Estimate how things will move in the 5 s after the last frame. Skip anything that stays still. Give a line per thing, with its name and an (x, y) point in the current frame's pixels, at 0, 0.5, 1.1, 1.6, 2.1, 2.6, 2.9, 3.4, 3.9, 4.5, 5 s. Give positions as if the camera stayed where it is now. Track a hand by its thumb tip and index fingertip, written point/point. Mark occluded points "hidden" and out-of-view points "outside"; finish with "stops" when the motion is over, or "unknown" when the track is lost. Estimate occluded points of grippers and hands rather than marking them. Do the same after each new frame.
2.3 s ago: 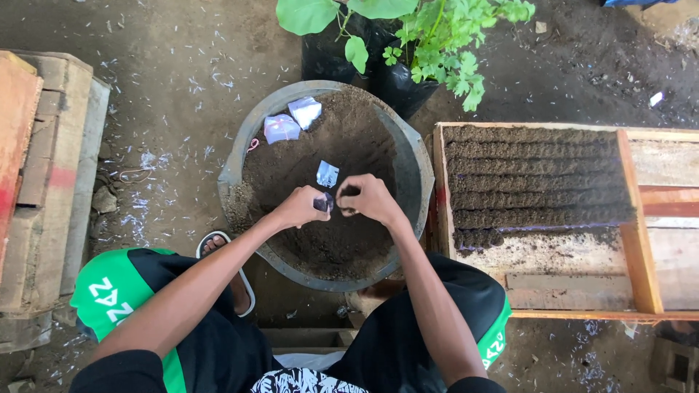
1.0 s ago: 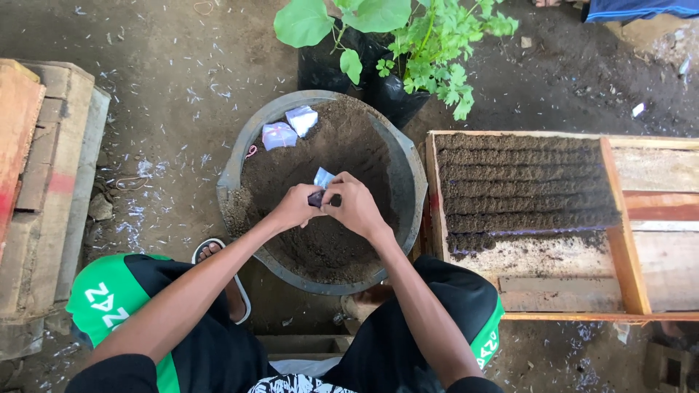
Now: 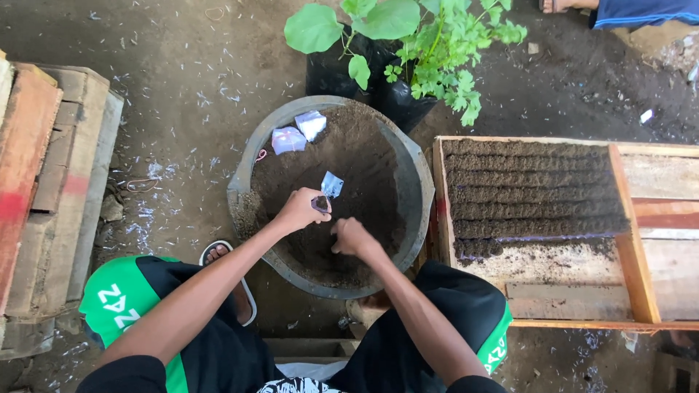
small soil-filled plastic seedling bag: (321, 204) (328, 214) (324, 200) (318, 205) (326, 213) (326, 221) (330, 222) (502, 210) (507, 249) (503, 244) (497, 237)
left hand: (328, 216)/(327, 214) (331, 226)/(332, 219) (333, 213)/(340, 200) (317, 213)/(324, 205) (324, 221)/(335, 206) (320, 227)/(334, 217) (326, 226)/(337, 222) (332, 214)/(335, 201) (335, 219)/(337, 207) (331, 251)/(336, 235) (331, 248)/(334, 233)
right hand: (333, 248)/(333, 236) (339, 213)/(334, 203) (338, 223)/(343, 215) (338, 236)/(337, 223) (337, 224)/(334, 199) (327, 230)/(324, 214) (329, 232)/(328, 218) (495, 218)/(502, 207) (500, 257)/(507, 249) (453, 185)/(453, 171) (325, 194)/(337, 187)

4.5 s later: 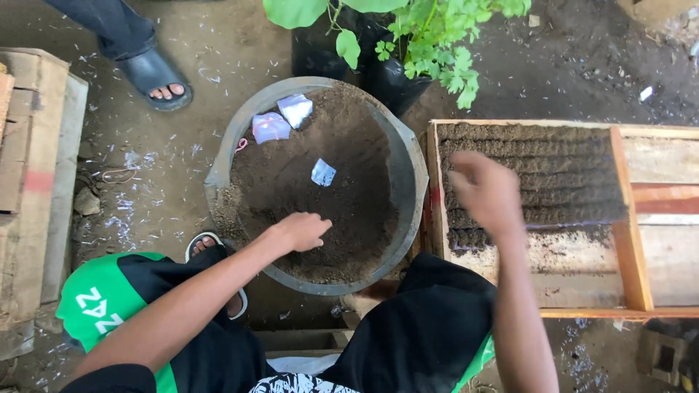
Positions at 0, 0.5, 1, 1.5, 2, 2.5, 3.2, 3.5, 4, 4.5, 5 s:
small translucent purple plastic seedling bag: (323, 172) (320, 168) (321, 176) (332, 157) (324, 159) (327, 155) (324, 152) (319, 157) (320, 156) (322, 161) (323, 167)
left hand: (320, 243)/(326, 225) (320, 240)/(323, 224) (324, 235)/(328, 218) (337, 177)/(337, 172) (319, 151)/(322, 151) (327, 156)/(327, 160) (335, 165)/(326, 155) (314, 153)/(316, 156) (314, 159)/(309, 163) (315, 165)/(311, 164) (319, 173)/(318, 162)
right hand: (447, 174)/(447, 159) (314, 182)/(326, 174) (325, 179)/(333, 177) (330, 140)/(343, 160) (329, 160)/(331, 163) (337, 153)/(333, 155) (328, 162)/(334, 161) (323, 157)/(323, 162) (329, 162)/(335, 162) (330, 166)/(337, 166) (339, 165)/(342, 167)

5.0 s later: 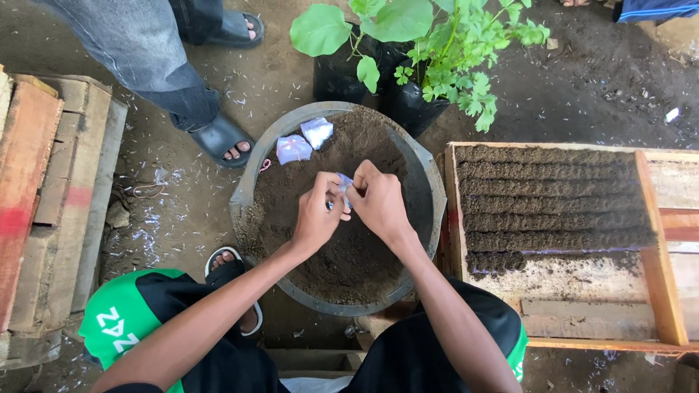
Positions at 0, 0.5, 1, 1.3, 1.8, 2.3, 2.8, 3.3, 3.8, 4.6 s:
small translucent purple plastic seedling bag: (343, 190) (341, 195) (335, 199) (336, 199) (335, 212) (335, 223) (329, 221) (330, 219) (323, 218) (329, 215)
left hand: (339, 195)/(338, 184) (336, 189)/(340, 191) (329, 189)/(341, 184) (335, 191)/(344, 186) (327, 208)/(320, 219) (331, 223)/(326, 229) (325, 211)/(331, 209) (339, 240)/(346, 209) (338, 231)/(335, 225) (339, 220)/(342, 213)
right hand: (358, 188)/(361, 190) (351, 195)/(355, 199) (319, 261)/(334, 232) (324, 272)/(331, 247) (330, 267)/(327, 255) (342, 223)/(343, 216) (340, 230)/(336, 218) (336, 215)/(336, 212) (334, 229)/(334, 226) (316, 254)/(340, 242)

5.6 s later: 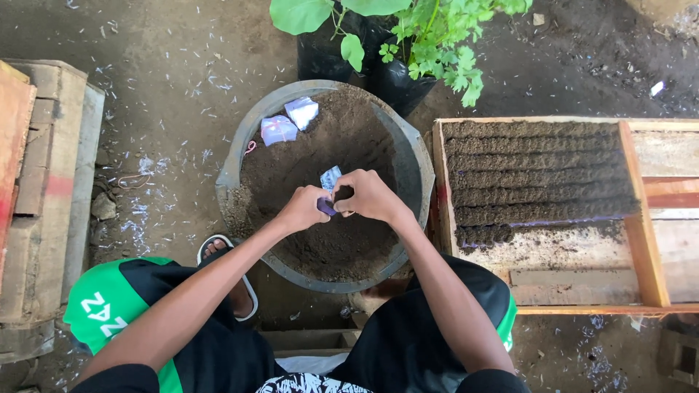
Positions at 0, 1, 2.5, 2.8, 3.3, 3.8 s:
small translucent purple plastic seedling bag: (325, 205) (326, 202) (312, 184) (310, 183) (318, 195) (319, 195)
left hand: (326, 217)/(328, 208) (332, 211)/(325, 210) (314, 198)/(322, 187) (313, 192)/(321, 185) (321, 202)/(329, 195) (322, 202)/(332, 181)
right hand: (339, 205)/(333, 204) (332, 202)/(334, 193) (324, 243)/(324, 238) (330, 231)/(323, 228) (327, 194)/(321, 185) (326, 208)/(321, 187)

